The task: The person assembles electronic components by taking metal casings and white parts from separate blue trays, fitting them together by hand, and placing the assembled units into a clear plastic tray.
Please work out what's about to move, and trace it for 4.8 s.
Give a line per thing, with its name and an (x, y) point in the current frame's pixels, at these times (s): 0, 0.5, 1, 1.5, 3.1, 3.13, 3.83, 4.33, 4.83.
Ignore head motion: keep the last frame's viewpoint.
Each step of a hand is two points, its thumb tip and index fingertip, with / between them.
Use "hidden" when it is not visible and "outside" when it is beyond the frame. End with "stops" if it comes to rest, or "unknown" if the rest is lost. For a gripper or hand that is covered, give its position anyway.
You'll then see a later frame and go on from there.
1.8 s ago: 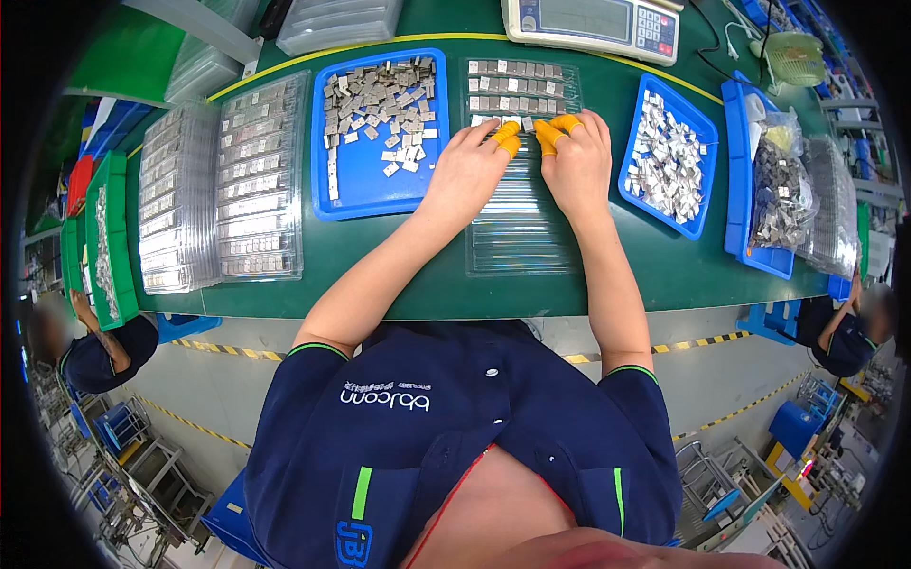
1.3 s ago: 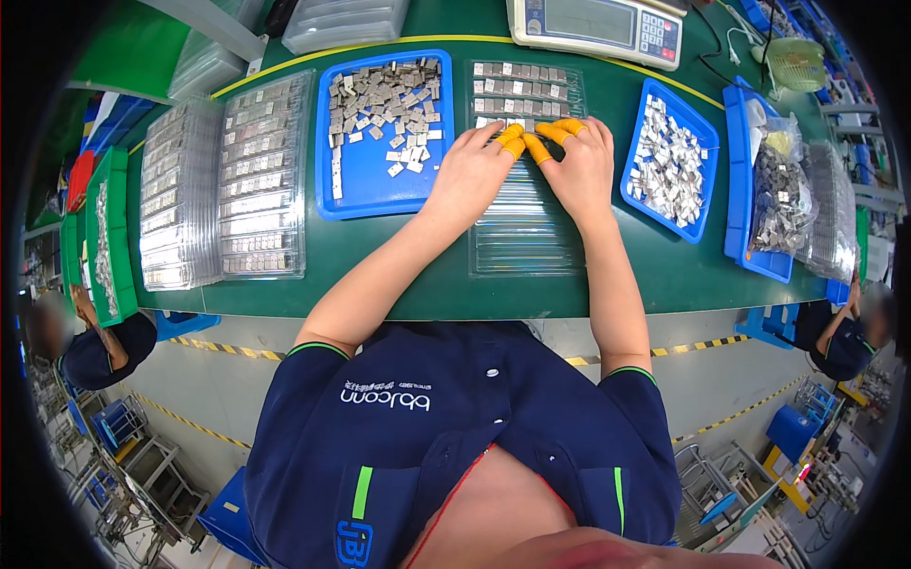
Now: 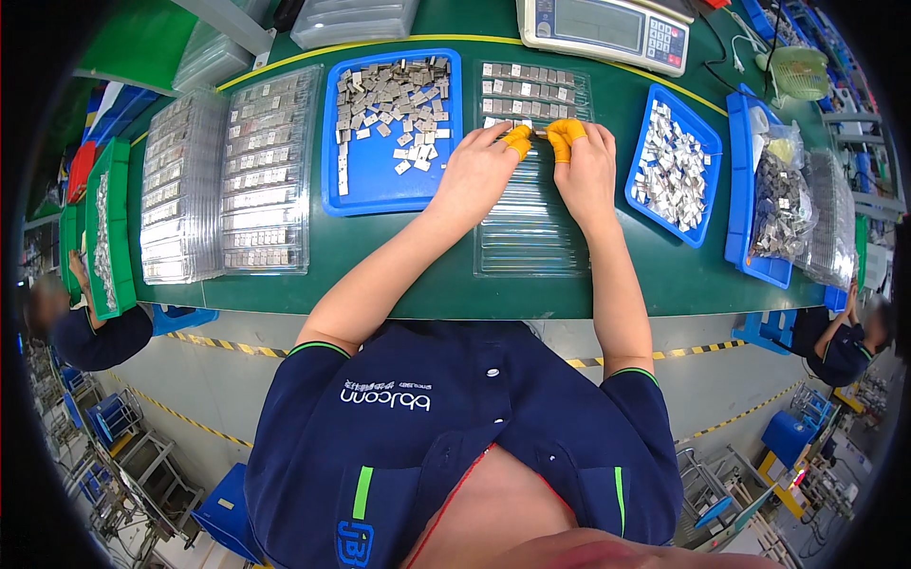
small white connector insert: hidden hidden hidden hidden (569, 150) (572, 150) (506, 160) (472, 174) (474, 189)
small metal casing: hidden hidden hidden hidden hidden hidden (388, 123) (460, 173) (465, 187)
left hand: (507, 162)/(513, 148) (512, 160)/(520, 144) (512, 161)/(521, 144) (475, 132)/(481, 114) (382, 128)/(375, 116) (383, 130)/(375, 117) (397, 136)/(387, 117) (444, 178)/(448, 160) (449, 188)/(454, 174)
right hand: (567, 150)/(565, 130) (561, 150)/(562, 133) (562, 149)/(563, 134) (562, 149)/(561, 132) (569, 162)/(571, 147) (572, 162)/(574, 147) (511, 171)/(510, 152) (482, 186)/(483, 168) (486, 200)/(487, 186)

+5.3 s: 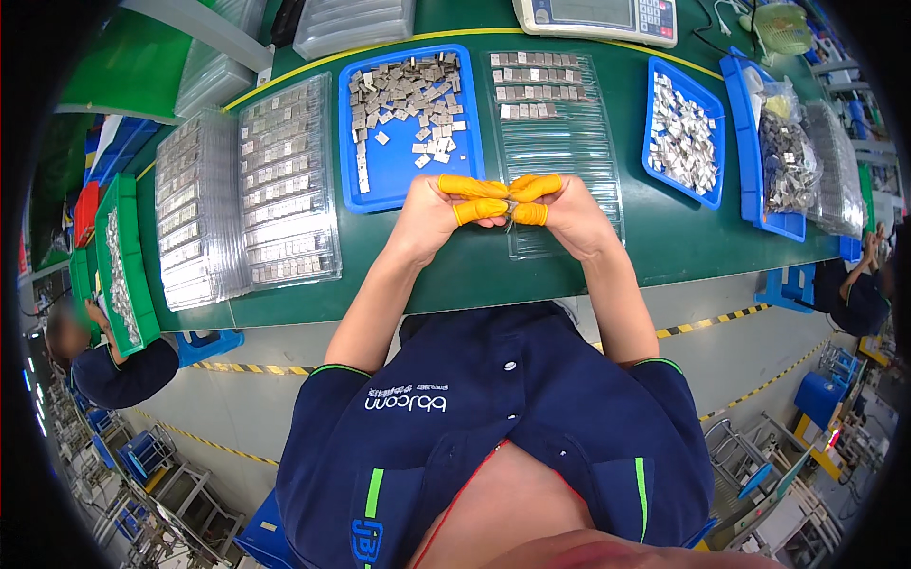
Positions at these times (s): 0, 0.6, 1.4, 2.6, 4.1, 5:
small metal casing: (507, 202) (564, 112) stops
small metal casing: hidden hidden hidden (432, 153) (517, 125) (590, 98)
small white connector insert: hidden hidden hidden (687, 138) (524, 134) hidden
left hand: (498, 202)/(504, 191) (424, 187)/(422, 170) (400, 175)/(393, 159) (425, 164)/(422, 148) (501, 140)/(499, 119) (491, 129)/(491, 111)
right hand: (515, 212)/(509, 196) (579, 115)/(583, 106) (676, 151)/(684, 141) (691, 150)/(697, 141) (529, 138)/(528, 120) (600, 113)/(601, 101)

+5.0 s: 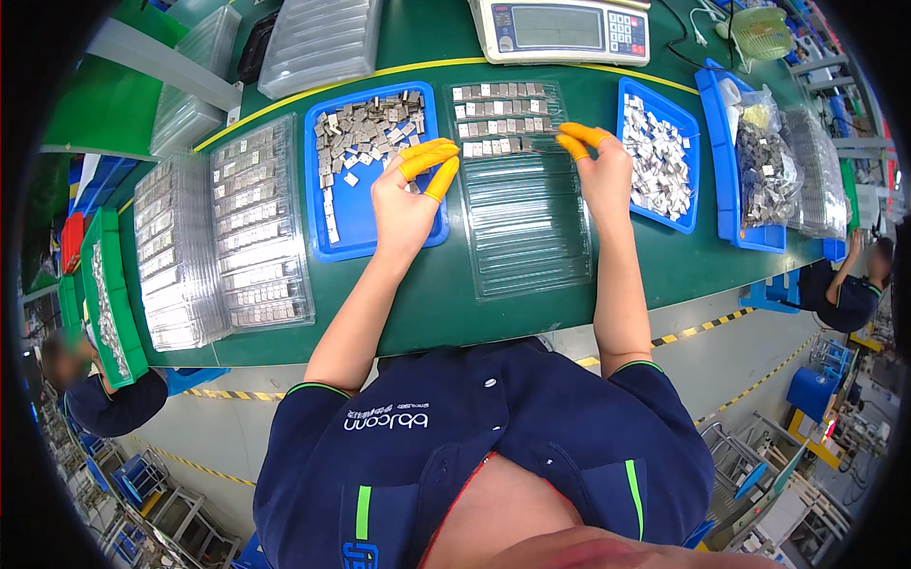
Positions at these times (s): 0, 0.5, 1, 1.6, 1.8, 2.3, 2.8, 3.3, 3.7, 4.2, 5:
small metal casing: (555, 132) (539, 144) stops
small metal casing: hidden hidden hidden (398, 149) (472, 148) (484, 158) (492, 173) (498, 183) (490, 177) (496, 182) (547, 144)
small white connector insert: hidden hidden hidden (662, 131) (550, 141) (497, 160) (502, 173) hidden hidden hidden hidden
left hand: (454, 170)/(454, 151) (442, 164)/(439, 147) (363, 184)/(356, 168) (395, 160)/(391, 146) (459, 161)/(458, 145) (474, 167)/(470, 147) (480, 177)/(478, 161) (485, 187)/(487, 169) (481, 182)/(472, 182) (488, 192)/(483, 185) (373, 213)/(365, 198)
right hand: (569, 143)/(570, 130) (554, 150)/(554, 139) (644, 174)/(647, 160) (660, 141)/(668, 132) (570, 141)/(573, 126) (510, 170)/(512, 151) (516, 182)/(515, 163) (502, 191)/(499, 177) (494, 194)/(497, 170) (514, 191)/(511, 179) (621, 139)/(621, 122)

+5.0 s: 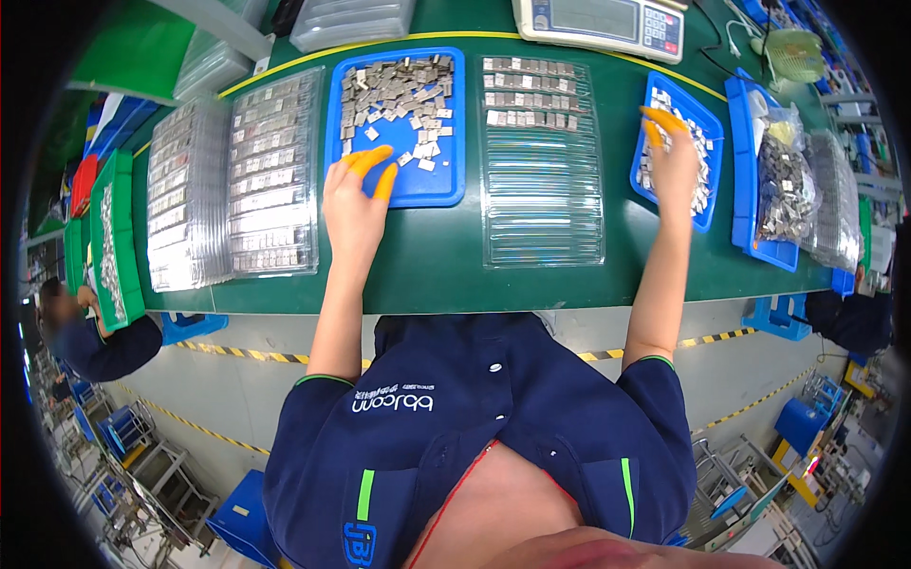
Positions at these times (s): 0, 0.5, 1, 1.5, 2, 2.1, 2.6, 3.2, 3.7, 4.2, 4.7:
small metal casing: hidden (400, 145) (419, 154) (449, 159) (474, 161) (479, 160) (485, 162) (506, 112) (502, 129) (499, 146) (526, 175)
small white connector insert: hidden hidden hidden hidden hidden (693, 156) (696, 149) (519, 109) (516, 128) (511, 146) (530, 176)
left hand: (390, 170)/(383, 154) (404, 159)/(393, 147) (410, 155)/(404, 141) (442, 159)/(439, 142) (464, 163)/(462, 145) (469, 161)/(467, 144) (475, 162)/(473, 147) (491, 123)/(492, 107) (492, 138)/(491, 124) (485, 145)/(486, 132) (511, 175)/(517, 164)
right hand: (645, 131)/(647, 114) (670, 162)/(676, 150) (660, 155)/(670, 143) (688, 162)/(695, 149) (688, 160)/(697, 147) (694, 170)/(702, 158) (693, 149)/(700, 144) (537, 119)/(541, 100) (528, 138)/(528, 122) (522, 157)/(519, 143) (535, 187)/(534, 174)

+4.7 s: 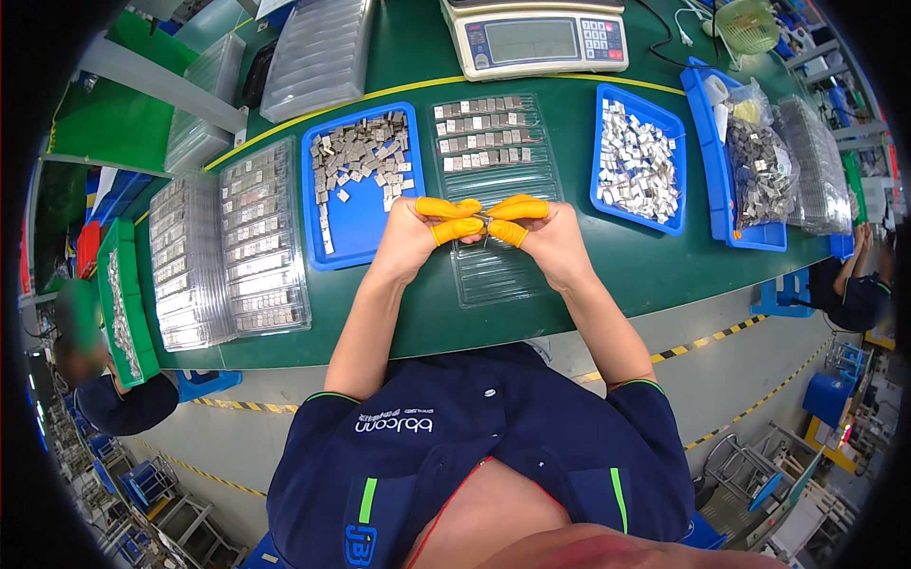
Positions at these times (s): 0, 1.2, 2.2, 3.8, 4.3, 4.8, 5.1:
small metal casing: (484, 219) (506, 189) (507, 180) (535, 153) stops
left hand: (470, 221)/(475, 210) (496, 196)/(497, 191) (497, 190)/(499, 183) (537, 205)/(527, 160) unknown
right hand: (494, 229)/(491, 217) (514, 204)/(511, 186) (525, 192)/(509, 180) (554, 163)/(545, 155) (577, 162)/(561, 153) (586, 158)/(569, 135) (568, 160)/(542, 137)

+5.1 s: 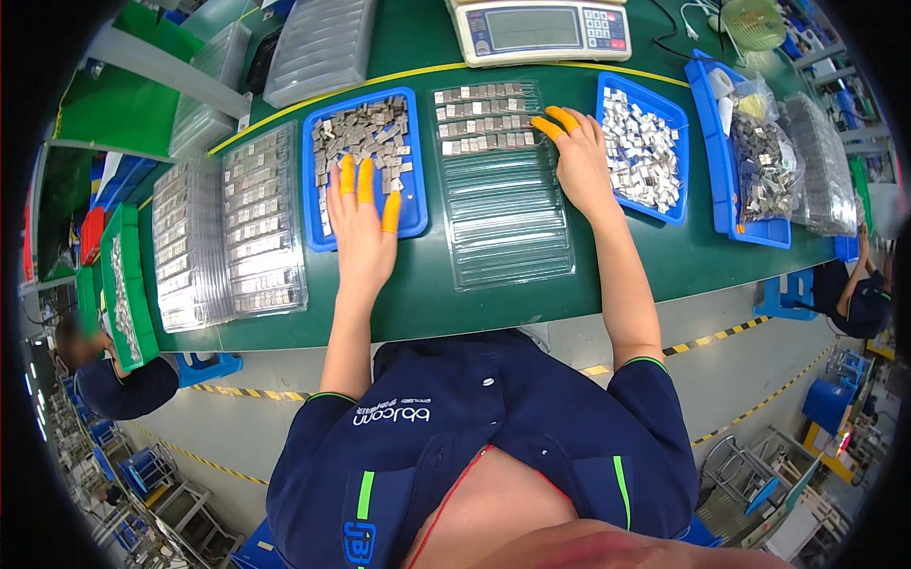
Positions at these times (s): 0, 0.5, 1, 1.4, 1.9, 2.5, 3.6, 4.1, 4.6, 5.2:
small metal casing: hidden hidden hidden (390, 186) (398, 172) (405, 190) (420, 185) (432, 202) (429, 207) (455, 169)
small white connector insert: hidden hidden hidden (667, 160) (574, 134) (477, 158) (433, 184) (440, 201) hidden hidden
left hand: (396, 197)/(370, 166) (340, 207)/(332, 190) (398, 203)/(386, 183) (385, 192)/(381, 180) (386, 179)/(392, 161) (407, 200)/(411, 179) (412, 199)/(414, 178) (412, 205)/(417, 190) (415, 207)/(420, 195) (372, 177)/(369, 161)
right hand: (568, 145)/(542, 121) (606, 136)/(601, 115) (641, 168)/(651, 161) (669, 162)/(678, 154) (576, 144)/(583, 123) (489, 163)/(485, 147) (444, 186)/(446, 171) (441, 205)/(438, 191) (431, 211)/(430, 198) (467, 175)/(468, 164)

